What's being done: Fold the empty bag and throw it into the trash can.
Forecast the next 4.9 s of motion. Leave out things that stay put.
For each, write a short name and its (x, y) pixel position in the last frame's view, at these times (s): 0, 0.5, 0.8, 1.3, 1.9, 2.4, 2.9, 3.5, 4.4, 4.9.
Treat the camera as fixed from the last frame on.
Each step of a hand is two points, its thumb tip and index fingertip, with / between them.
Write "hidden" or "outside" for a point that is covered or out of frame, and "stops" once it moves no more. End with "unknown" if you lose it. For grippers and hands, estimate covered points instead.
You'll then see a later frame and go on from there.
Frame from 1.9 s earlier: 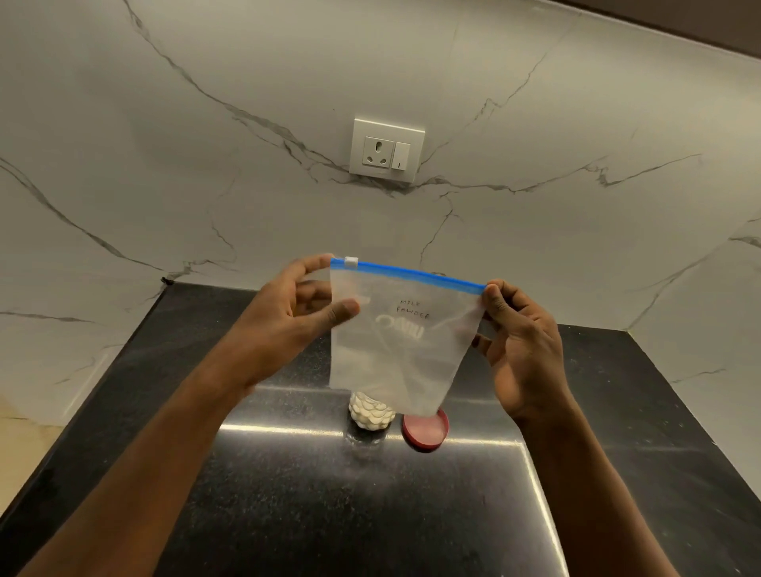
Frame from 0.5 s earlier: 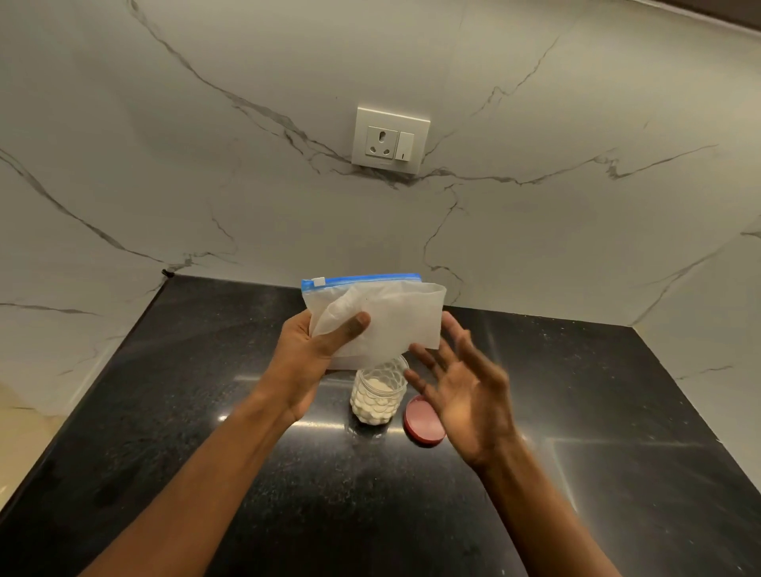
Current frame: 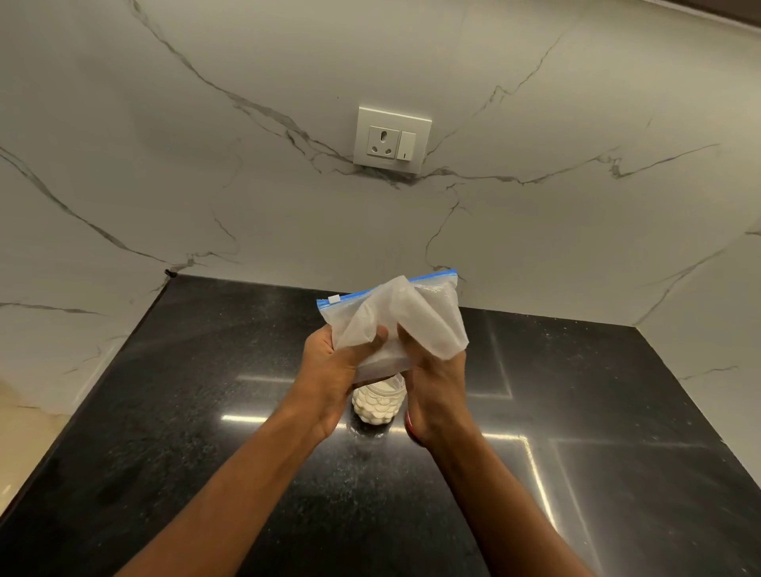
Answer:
clear zip bag with blue seal: (392, 321) (379, 326) (366, 327) (367, 324) (379, 338) (390, 340) (360, 357) (116, 514) outside outside
left hand: (384, 330)/(377, 312) (361, 326)/(371, 307) (353, 318)/(373, 304) (369, 317)/(384, 310) (360, 339)/(374, 315) (372, 369)/(382, 331) (346, 353)/(339, 374) (74, 500)/(77, 488) outside outside
right hand: (402, 319)/(415, 298) (377, 335)/(392, 310) (368, 340)/(381, 299) (382, 350)/(377, 300) (398, 349)/(390, 319) (411, 356)/(395, 342) (382, 357)/(370, 349) (132, 533)/(133, 537) outside outside

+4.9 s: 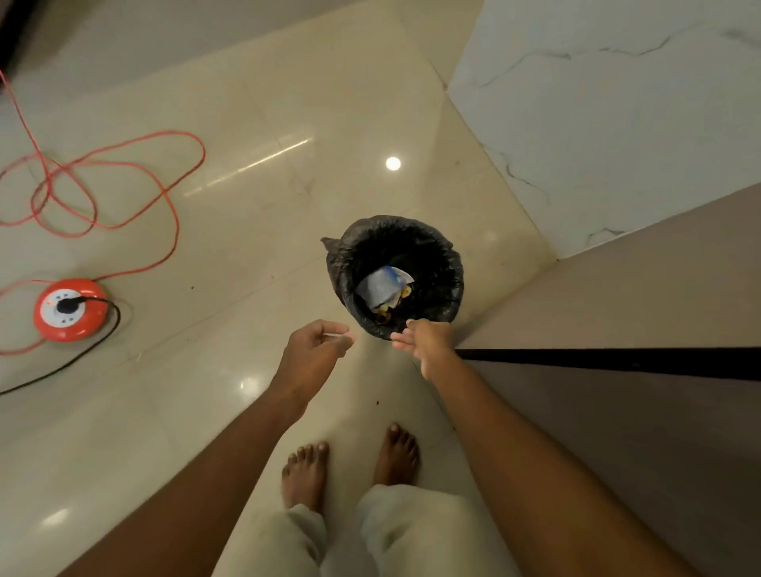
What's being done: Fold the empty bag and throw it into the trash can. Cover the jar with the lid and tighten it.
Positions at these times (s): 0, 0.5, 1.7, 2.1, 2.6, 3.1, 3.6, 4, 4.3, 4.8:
left hand: (349, 338)/(348, 335) (439, 560)/(434, 496) unknown
right hand: (408, 328)/(407, 329) (604, 511)/(580, 487) unknown

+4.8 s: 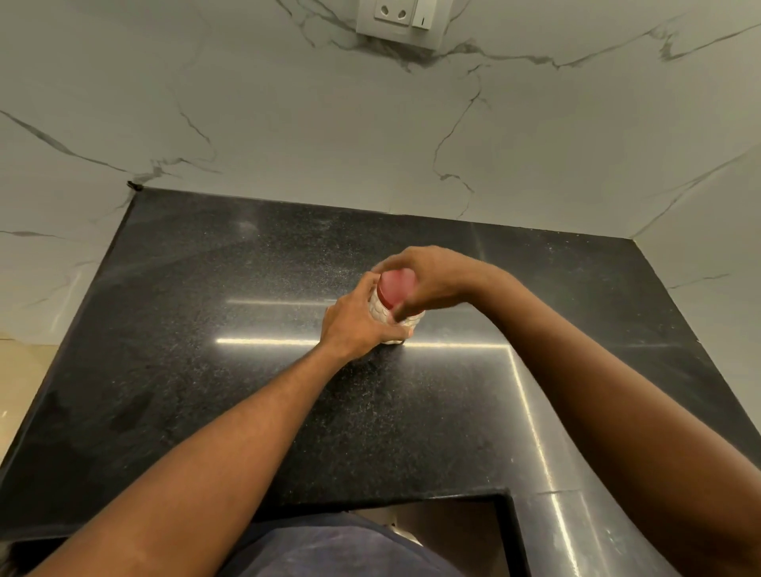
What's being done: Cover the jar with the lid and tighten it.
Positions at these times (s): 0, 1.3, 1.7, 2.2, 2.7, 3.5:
red round lid: (398, 287) (397, 296) (400, 292) (398, 288) (399, 287) (387, 244)
clear textured jar of milk powder: (391, 313) (389, 317) (393, 317) (392, 317) (390, 315) (383, 269)
left hand: (415, 333)/(388, 280) (415, 335)/(386, 278) (415, 333)/(388, 281) (419, 331)/(386, 286) (419, 331)/(382, 294) (385, 287)/(369, 253)
right hand: (390, 310)/(379, 270) (395, 321)/(372, 277) (377, 270)/(428, 281) (368, 281)/(421, 292) (378, 309)/(403, 268) (374, 276)/(401, 250)

